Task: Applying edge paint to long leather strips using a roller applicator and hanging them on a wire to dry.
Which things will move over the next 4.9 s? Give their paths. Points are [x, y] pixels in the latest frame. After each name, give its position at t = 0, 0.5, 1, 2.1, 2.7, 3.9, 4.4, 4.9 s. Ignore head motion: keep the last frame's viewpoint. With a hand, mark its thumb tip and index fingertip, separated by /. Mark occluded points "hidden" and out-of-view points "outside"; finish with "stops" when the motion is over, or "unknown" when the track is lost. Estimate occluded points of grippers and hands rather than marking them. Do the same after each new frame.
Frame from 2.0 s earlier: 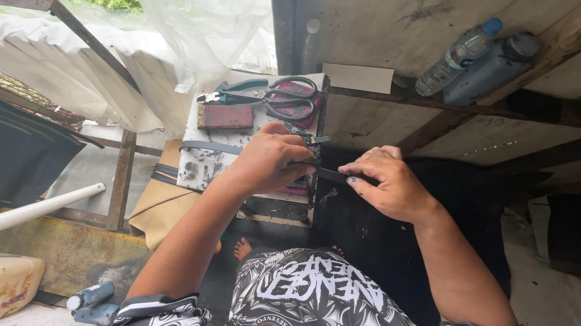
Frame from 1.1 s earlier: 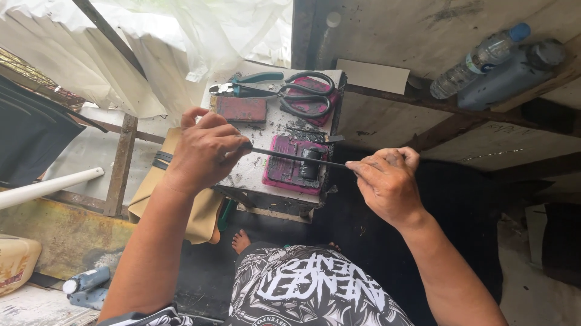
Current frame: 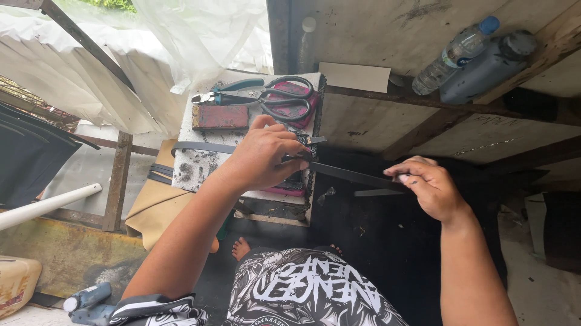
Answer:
long black leather strip: [320, 168] [281, 157] [244, 153] [329, 165] [318, 161] [284, 160] [333, 168] [352, 173]
left hand: [306, 163]/[300, 157] [260, 159]/[261, 144] [219, 149]/[217, 146] [298, 159]/[294, 153] [300, 157]/[298, 147] [244, 152]/[241, 153] [283, 162]/[279, 162] [304, 159]/[300, 152]
right hand: [401, 176]/[388, 174] [342, 168]/[331, 162] [316, 161]/[305, 160] [391, 175]/[384, 170] [356, 167]/[345, 160] [355, 169]/[342, 169] [394, 179]/[382, 177] [399, 177]/[386, 172]

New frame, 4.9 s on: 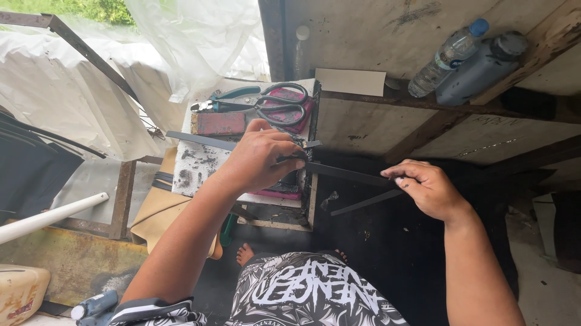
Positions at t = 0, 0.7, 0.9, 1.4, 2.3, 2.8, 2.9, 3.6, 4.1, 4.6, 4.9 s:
long black leather strip: [350, 176] [285, 160] [280, 162] [310, 166] [361, 171] [329, 166] [318, 163] [282, 160] [316, 167] [362, 175] [373, 176]
left hand: [302, 163]/[298, 156] [232, 159]/[231, 147] [222, 159]/[221, 153] [247, 161]/[242, 162] [295, 160]/[290, 156] [294, 157]/[292, 148] [266, 156]/[267, 141] [173, 150]/[172, 145] [210, 152]/[207, 152] [258, 158]/[255, 161] [261, 162]/[261, 162]
right hand: [397, 178]/[384, 174] [334, 167]/[322, 164] [320, 168]/[308, 166] [347, 170]/[334, 169] [389, 176]/[378, 172] [343, 167]/[333, 163] [338, 166]/[328, 162] [312, 167]/[301, 164] [346, 172]/[336, 170] [394, 181]/[385, 180] [404, 181]/[396, 183]

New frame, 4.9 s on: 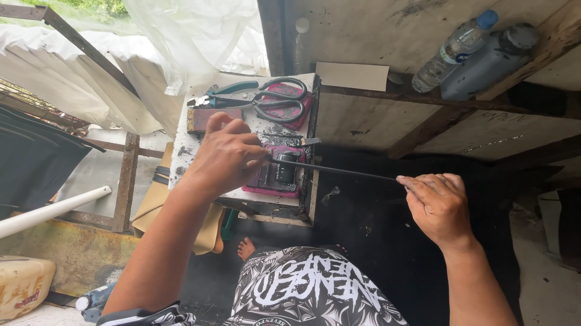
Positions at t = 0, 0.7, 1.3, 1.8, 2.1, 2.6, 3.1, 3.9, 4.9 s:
long black leather strip: [377, 177] [399, 184] [450, 196] [537, 236] [549, 226] [557, 229] [554, 233] [405, 210] [466, 214]
left hand: [262, 161]/[262, 161] [278, 161]/[270, 165] [321, 174]/[314, 169] [373, 198]/[363, 205] [383, 205]/[368, 212] [383, 214]/[367, 218] [388, 225]/[383, 231] [272, 162]/[261, 174] [320, 170]/[324, 178]
right hand: [409, 183]/[401, 184] [433, 192]/[422, 188] [487, 208]/[479, 203] [578, 256]/[571, 244] [580, 261]/[580, 249] [575, 266]/[576, 250] [569, 269]/[570, 255] [442, 218]/[434, 210] [500, 225]/[493, 217]

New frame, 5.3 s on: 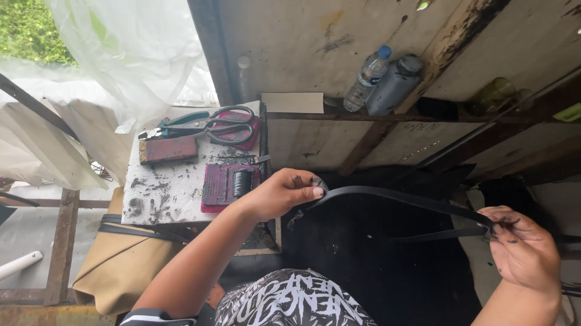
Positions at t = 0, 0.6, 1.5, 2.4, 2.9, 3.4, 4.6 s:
long black leather strip: [461, 212] [458, 195] [473, 221] [487, 271] outside outside outside
left hand: [323, 190]/[303, 199] [330, 199]/[318, 210] [338, 218]/[343, 222] [393, 213]/[384, 222] [541, 263]/[538, 259] outside unknown
right hand: [499, 231]/[494, 218] [480, 223]/[478, 212] [487, 248]/[487, 236] [483, 287]/[480, 281] [551, 312]/[538, 302] outside unknown

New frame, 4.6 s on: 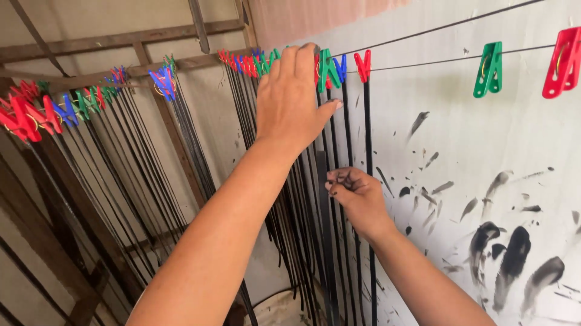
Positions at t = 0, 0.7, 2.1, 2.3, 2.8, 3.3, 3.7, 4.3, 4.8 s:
long black leather strip: [328, 245] [336, 206] [350, 208] [348, 210] [346, 209] [338, 207] [337, 194] [325, 202] [327, 213]
red clothespin: [317, 69] [306, 68] [304, 75] [306, 71] [304, 74] [312, 64] [305, 62] [294, 66] [291, 66]
left hand: [337, 104]/[312, 49] [270, 81]/[303, 50] [291, 69]/[295, 64] [282, 68]/[292, 67] [286, 66]/[294, 65] [296, 56]/[299, 43] [304, 53]/[299, 53] [292, 56]/[291, 51] [286, 51]/[272, 36]
right hand: [332, 186]/[329, 177] [323, 128]/[324, 114] [327, 118]/[325, 106] [326, 118]/[324, 106] [322, 116]/[322, 107] [319, 112]/[317, 101] [327, 128]/[317, 125] [336, 197]/[320, 197] [341, 222]/[322, 227]

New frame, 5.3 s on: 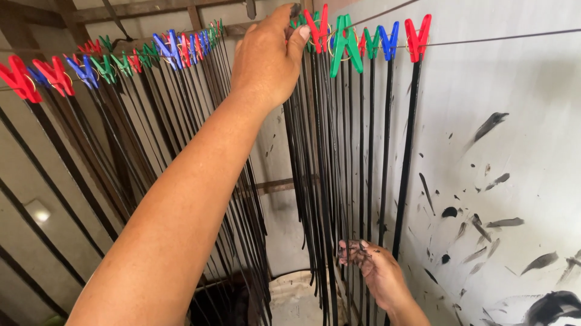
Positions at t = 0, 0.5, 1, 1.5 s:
long black leather strip: [336, 222] [323, 218] [317, 211] [317, 211]
left hand: [304, 30]/[297, 14] [277, 74]/[264, 40] [238, 267]/[243, 226] outside
right hand: [365, 242]/[344, 251] [357, 249]/[335, 251] [358, 254]/[336, 258] [363, 259]/[342, 265]

